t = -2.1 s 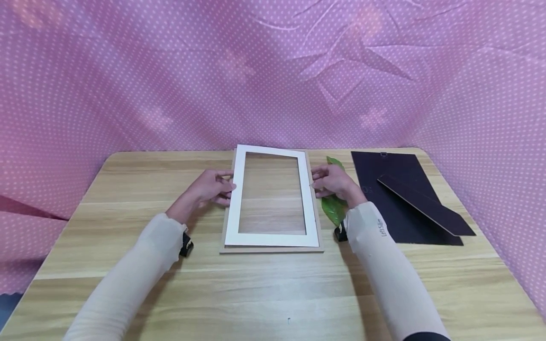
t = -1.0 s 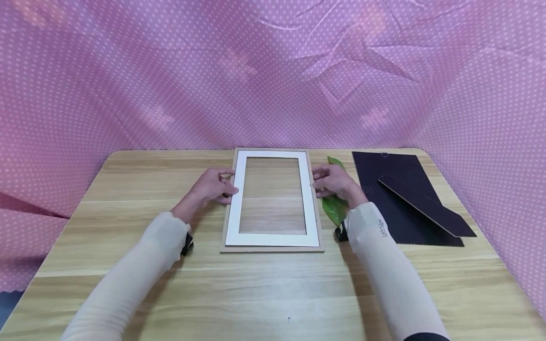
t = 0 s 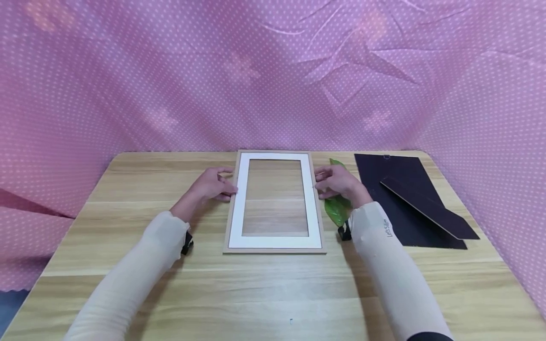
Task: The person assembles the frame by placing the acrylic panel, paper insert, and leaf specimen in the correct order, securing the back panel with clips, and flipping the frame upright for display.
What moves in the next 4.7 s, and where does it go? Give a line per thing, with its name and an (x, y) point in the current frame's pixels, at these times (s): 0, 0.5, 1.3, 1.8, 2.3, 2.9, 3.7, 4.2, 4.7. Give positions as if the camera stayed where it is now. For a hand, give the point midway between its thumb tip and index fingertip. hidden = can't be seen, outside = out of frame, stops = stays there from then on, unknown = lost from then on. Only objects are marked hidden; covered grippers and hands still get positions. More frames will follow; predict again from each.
light green leaf: (336, 163) (336, 163) (336, 163) (336, 163) (339, 169) (333, 172) (335, 166) (331, 158) (322, 152)
right hand: (311, 179) (319, 174) (336, 172) (342, 176) (342, 182) (342, 188) (344, 185) (339, 176) (331, 168)

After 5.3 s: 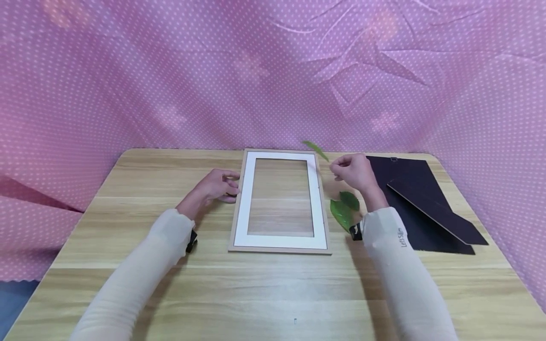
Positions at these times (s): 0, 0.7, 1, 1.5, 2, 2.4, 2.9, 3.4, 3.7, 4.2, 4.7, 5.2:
light green leaf: (316, 149) (301, 151) (297, 153) (289, 157) (281, 161) (277, 164) (275, 167) stops
right hand: (328, 167) (315, 167) (311, 169) (302, 171) (296, 174) (293, 173) (291, 174) (290, 176) (290, 174) (291, 173) (296, 171) (300, 170)

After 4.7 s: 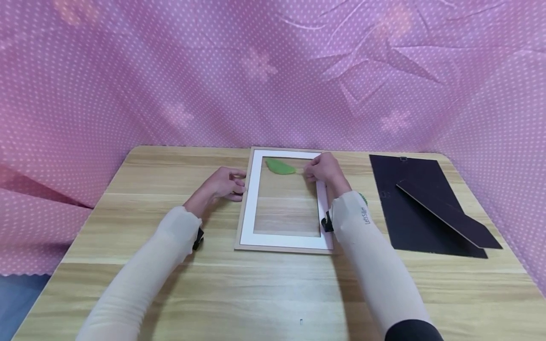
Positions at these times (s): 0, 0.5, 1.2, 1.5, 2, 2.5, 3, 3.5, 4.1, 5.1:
right hand: (303, 170) (307, 169) (316, 163) (320, 164) (327, 167) (336, 171) (345, 174) (350, 179) (356, 186) (355, 195)

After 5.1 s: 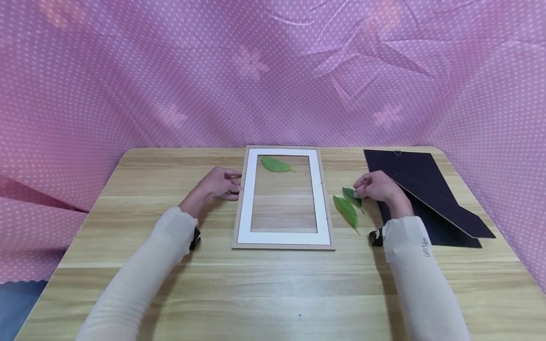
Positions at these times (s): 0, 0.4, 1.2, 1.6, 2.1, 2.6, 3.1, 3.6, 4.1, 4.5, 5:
dark green rounded leaf: (352, 197) (352, 195) (357, 190) (354, 188) (349, 185) (343, 183) (336, 180) (329, 178) (322, 176) (314, 175) (305, 175)
right hand: (350, 191) (350, 188) (354, 182) (351, 180) (346, 177) (342, 174) (334, 172) (327, 170) (319, 169) (311, 168) (302, 167)

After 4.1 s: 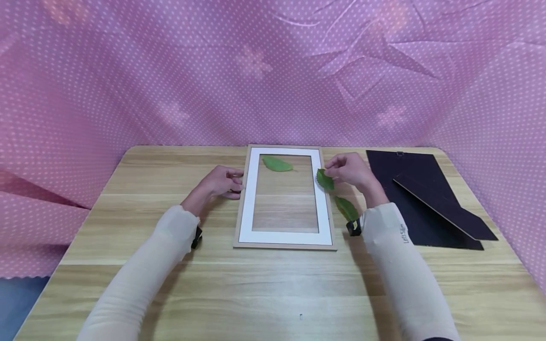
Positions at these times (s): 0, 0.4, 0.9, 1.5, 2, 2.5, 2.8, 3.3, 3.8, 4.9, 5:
dark green rounded leaf: (325, 179) (317, 177) (309, 177) (303, 176) (299, 173) (294, 178) (291, 178) (288, 182) (284, 182) stops
right hand: (322, 171) (313, 169) (304, 168) (299, 167) (297, 168) (290, 177) (288, 181) (284, 185) (281, 187) (278, 184) (278, 184)

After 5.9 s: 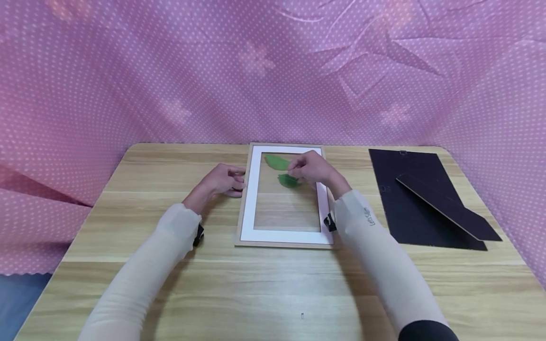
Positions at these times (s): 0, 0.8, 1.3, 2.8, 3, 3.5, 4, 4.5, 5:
right hand: (286, 173) (297, 169) (313, 173) (334, 186) (336, 188) (337, 196) (336, 201) stops

